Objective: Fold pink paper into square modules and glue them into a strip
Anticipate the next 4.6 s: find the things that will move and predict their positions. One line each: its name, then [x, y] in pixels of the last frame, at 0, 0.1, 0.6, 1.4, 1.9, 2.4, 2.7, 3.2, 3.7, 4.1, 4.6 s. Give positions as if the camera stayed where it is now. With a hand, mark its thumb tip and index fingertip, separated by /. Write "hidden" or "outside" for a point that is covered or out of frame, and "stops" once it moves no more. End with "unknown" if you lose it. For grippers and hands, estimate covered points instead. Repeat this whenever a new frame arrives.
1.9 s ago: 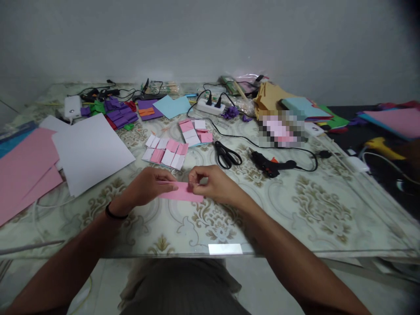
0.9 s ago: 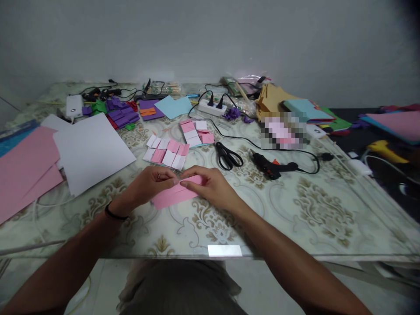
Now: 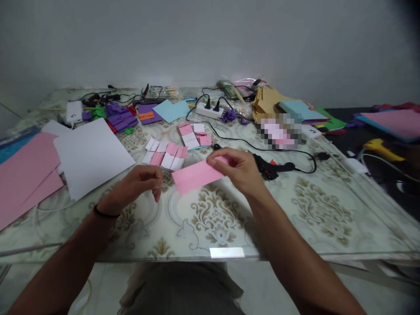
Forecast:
folded pink paper: [199, 175] [201, 173] [178, 186] [179, 180] [179, 190] [180, 186] [182, 190] [179, 186] [176, 193] [181, 200] [164, 171]
left hand: [166, 182]/[158, 190] [160, 169]/[157, 179] [178, 185]/[165, 192] [180, 180]/[178, 178] [182, 187]/[178, 174] [182, 190]/[172, 194] [181, 188]/[164, 194] [182, 187]/[173, 193] [179, 183]/[178, 186] [180, 188]/[178, 195] [158, 159]/[157, 165]
right hand: [207, 161]/[207, 161] [209, 160]/[208, 159] [185, 177]/[184, 168] [181, 181]/[183, 174] [183, 179]/[181, 177] [183, 177]/[185, 177] [182, 179]/[184, 181] [184, 177]/[184, 179] [177, 188]/[188, 195] [179, 183]/[183, 188] [182, 186]/[187, 192]

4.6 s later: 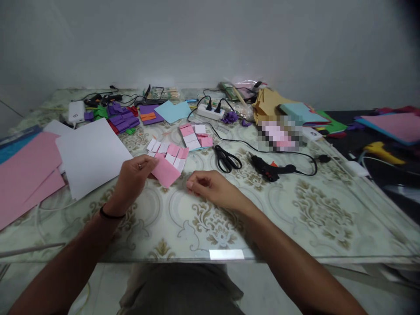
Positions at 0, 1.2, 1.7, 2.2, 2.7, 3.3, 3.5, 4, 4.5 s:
folded pink paper: [165, 171] [177, 178] [182, 191] [175, 194] [183, 195] [186, 208] [185, 204] [176, 197] [174, 197]
left hand: [160, 160]/[159, 166] [173, 171]/[174, 169] [175, 188]/[184, 181] [174, 183]/[181, 177] [182, 185]/[184, 179] [177, 183]/[182, 181] [173, 181]/[181, 182] [180, 183]/[173, 191] [181, 185]/[176, 193]
right hand: [184, 187]/[189, 193] [203, 161]/[216, 178] [202, 169]/[211, 182] [187, 189]/[179, 185] [188, 175]/[190, 177] [191, 181]/[186, 181] [194, 181]/[185, 183] [184, 185]/[182, 173] [183, 182]/[184, 182]

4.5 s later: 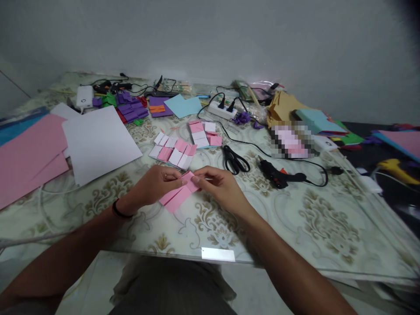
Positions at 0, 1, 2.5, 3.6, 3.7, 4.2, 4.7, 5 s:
left hand: [187, 181]/[181, 189] [188, 186]/[179, 195] [187, 187]/[170, 190] unknown
right hand: [191, 179]/[191, 179] [186, 180]/[191, 187] [190, 181]/[188, 183] [185, 183]/[194, 191] [185, 184]/[194, 192] [187, 201]/[176, 194] [186, 194]/[191, 191] [185, 193]/[190, 177]

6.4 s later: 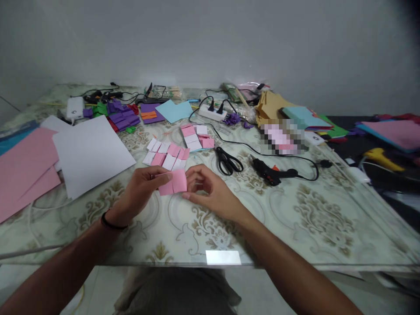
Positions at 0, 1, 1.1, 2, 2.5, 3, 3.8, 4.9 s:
folded pink paper: [173, 182] [174, 181] [174, 179] [183, 195] [180, 191] [180, 183] [180, 190] [175, 180]
left hand: [174, 175]/[173, 181] [174, 173]/[174, 179] [174, 173]/[174, 179] [181, 186]/[178, 196] [181, 187]/[162, 193] [182, 182]/[174, 192] [180, 182]/[162, 195] [177, 180]/[177, 169]
right hand: [181, 193]/[186, 180] [184, 181]/[191, 190] [183, 180]/[191, 191] [185, 181]/[189, 188] [182, 184]/[188, 189] [184, 184]/[189, 186] [188, 179]/[193, 189] [199, 178]/[196, 164]

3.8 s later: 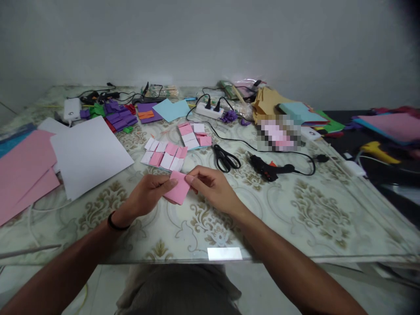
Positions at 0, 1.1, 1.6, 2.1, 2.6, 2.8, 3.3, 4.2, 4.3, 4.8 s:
folded pink paper: [177, 188] [173, 178] [182, 202] stops
left hand: [177, 180]/[160, 194] [175, 179]/[174, 167] [183, 188]/[189, 182] [187, 194]/[194, 183] [190, 188]/[191, 185] [189, 188]/[192, 185] [187, 188]/[188, 190] [186, 193]/[188, 190] [185, 193]/[187, 190] [180, 184]/[182, 178]
right hand: [185, 177]/[190, 186] [195, 176]/[192, 162] [203, 179]/[204, 155] [201, 192]/[202, 168] [192, 182]/[196, 176] [191, 182]/[196, 176] [193, 189]/[196, 173] [189, 192]/[192, 175] [189, 193]/[191, 175] [198, 172]/[197, 175]

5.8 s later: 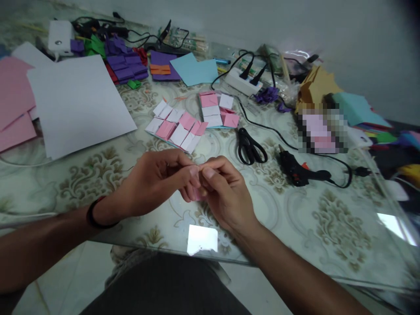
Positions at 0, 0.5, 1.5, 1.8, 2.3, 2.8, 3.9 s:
left hand: [201, 171]/[198, 185] [191, 178]/[189, 188] [194, 175]/[193, 183] [192, 176]/[192, 183] [186, 160]/[172, 175] [205, 179]/[202, 178] [191, 191]/[199, 171]
right hand: [203, 167]/[201, 173] [199, 171]/[196, 175] [202, 168]/[196, 174] [202, 170]/[197, 173] [234, 162]/[240, 152] [229, 175]/[227, 160] [227, 152]/[223, 153]

